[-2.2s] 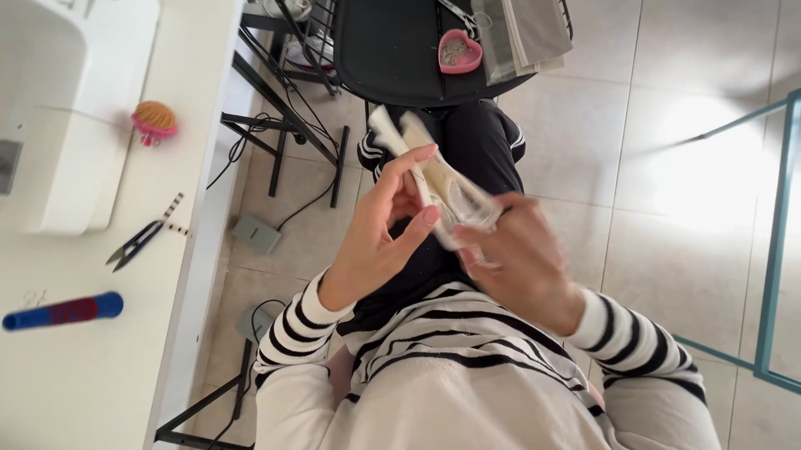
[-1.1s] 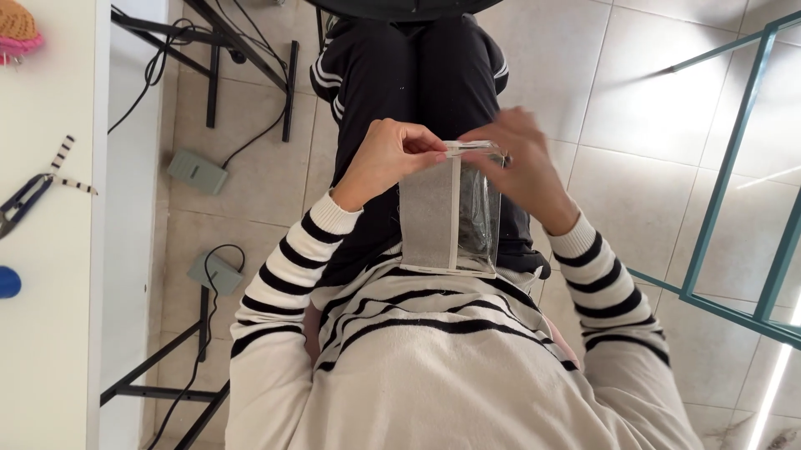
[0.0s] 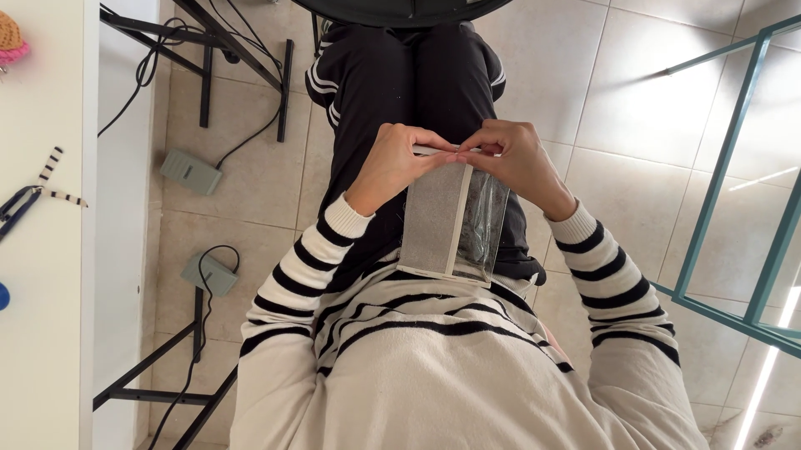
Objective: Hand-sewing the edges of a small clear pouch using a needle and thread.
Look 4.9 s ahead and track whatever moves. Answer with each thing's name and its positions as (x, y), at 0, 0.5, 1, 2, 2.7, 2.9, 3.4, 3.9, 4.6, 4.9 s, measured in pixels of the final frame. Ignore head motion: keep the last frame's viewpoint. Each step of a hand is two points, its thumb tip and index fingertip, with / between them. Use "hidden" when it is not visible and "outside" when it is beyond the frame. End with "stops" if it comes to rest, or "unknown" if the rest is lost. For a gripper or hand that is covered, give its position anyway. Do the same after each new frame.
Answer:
clear pouch with white trim: (453, 216) (457, 217) (457, 218) (460, 199) (466, 205) (468, 204) (469, 207) (470, 204) (465, 198) (466, 196)
sewing needle with red thread: (459, 153) (465, 154) (469, 164) (480, 188) (481, 191) (480, 189) (480, 184) (482, 166) (528, 169) (548, 170)
left hand: (460, 159)/(460, 150) (460, 159)/(461, 155) (457, 193)/(458, 190) (457, 196)/(468, 204) (476, 193)/(484, 190) (476, 189)/(482, 187) (475, 182)/(481, 180) (471, 169)/(471, 170) (450, 153)/(450, 154) (449, 153)/(449, 152)
right hand: (456, 161)/(460, 156) (466, 161)/(469, 156) (691, 84)/(677, 70) (491, 183)/(488, 192) (489, 178)/(490, 190) (487, 180)/(489, 190) (484, 184)/(487, 183) (484, 172)/(483, 169) (546, 260)/(518, 256) (539, 227)/(524, 218)

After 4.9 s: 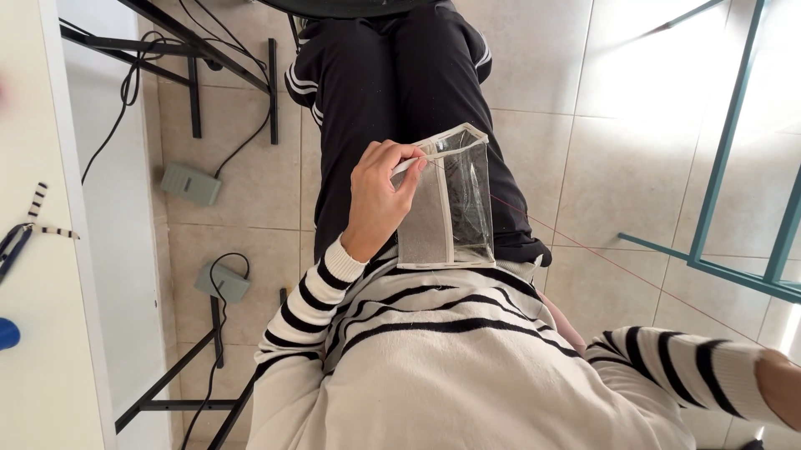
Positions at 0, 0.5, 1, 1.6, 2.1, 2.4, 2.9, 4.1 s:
sewing needle with red thread: (526, 169) (562, 167) (432, 149) (443, 155) (441, 154) (465, 142) (453, 160) (456, 170)
left hand: (423, 160)/(423, 159) (427, 157)/(428, 156) (431, 163)/(415, 125) (436, 163)/(431, 143) (436, 155)/(438, 152) (435, 154)/(437, 155) (437, 159)/(437, 162) (438, 163)/(438, 163)
right hand: (521, 230)/(505, 221) (494, 163)/(493, 148) (433, 155)/(436, 151) (440, 162)/(443, 157) (444, 150)/(440, 142) (476, 147)/(471, 142) (461, 158)/(458, 160) (459, 170)/(460, 173)

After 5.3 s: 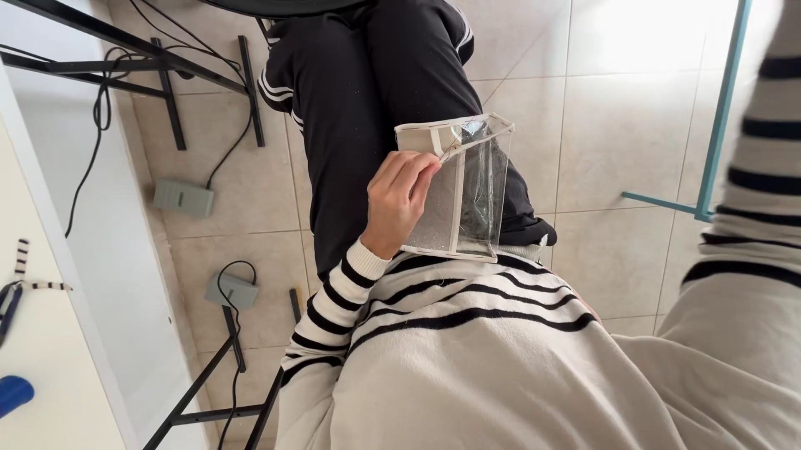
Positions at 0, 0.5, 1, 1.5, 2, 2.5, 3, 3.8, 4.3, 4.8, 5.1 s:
sewing needle with red thread: hidden hidden (443, 140) (441, 134) (442, 141) (444, 142) (444, 151) (445, 148) (462, 216) (447, 194) (439, 181)
left hand: (435, 161)/(437, 160) (434, 154)/(436, 153) (435, 148)/(435, 147) (432, 150)/(433, 152) (430, 152)/(432, 154) (432, 152)/(433, 157) (439, 157)/(444, 156) (439, 156)/(442, 155) (419, 143)/(421, 139) (402, 134)/(406, 134) (414, 137)/(415, 134)

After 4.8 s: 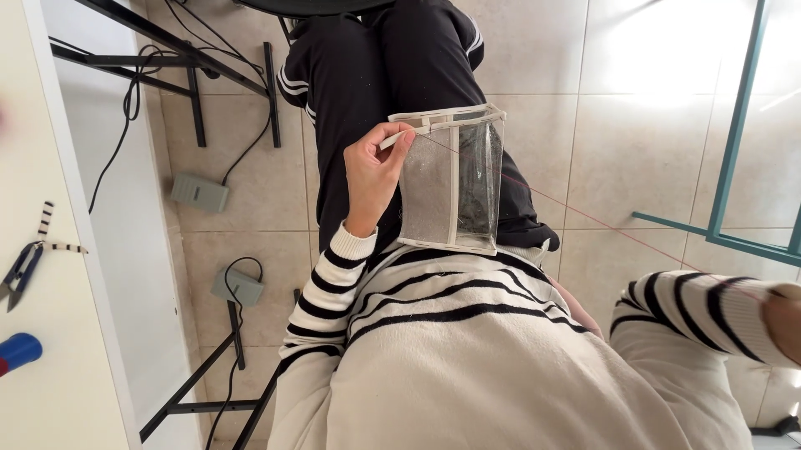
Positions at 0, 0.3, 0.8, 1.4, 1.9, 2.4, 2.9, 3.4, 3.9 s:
sewing needle with red thread: (450, 184) (443, 173) (432, 156) (433, 139) (429, 136) (427, 137) (435, 136) (428, 144) (429, 144)
left hand: (411, 133)/(415, 134) (422, 136)/(423, 134) (423, 160)/(431, 154) (421, 148)/(416, 142) (424, 146)/(415, 133) (420, 144)/(420, 139) stops
right hand: (793, 311)/(787, 300) (641, 238)/(627, 232) (443, 177)/(440, 180) (438, 138)/(439, 138) (434, 136)/(433, 131) (433, 131)/(433, 131) (443, 134)/(441, 135) (435, 142)/(433, 140) (433, 146)/(435, 143)

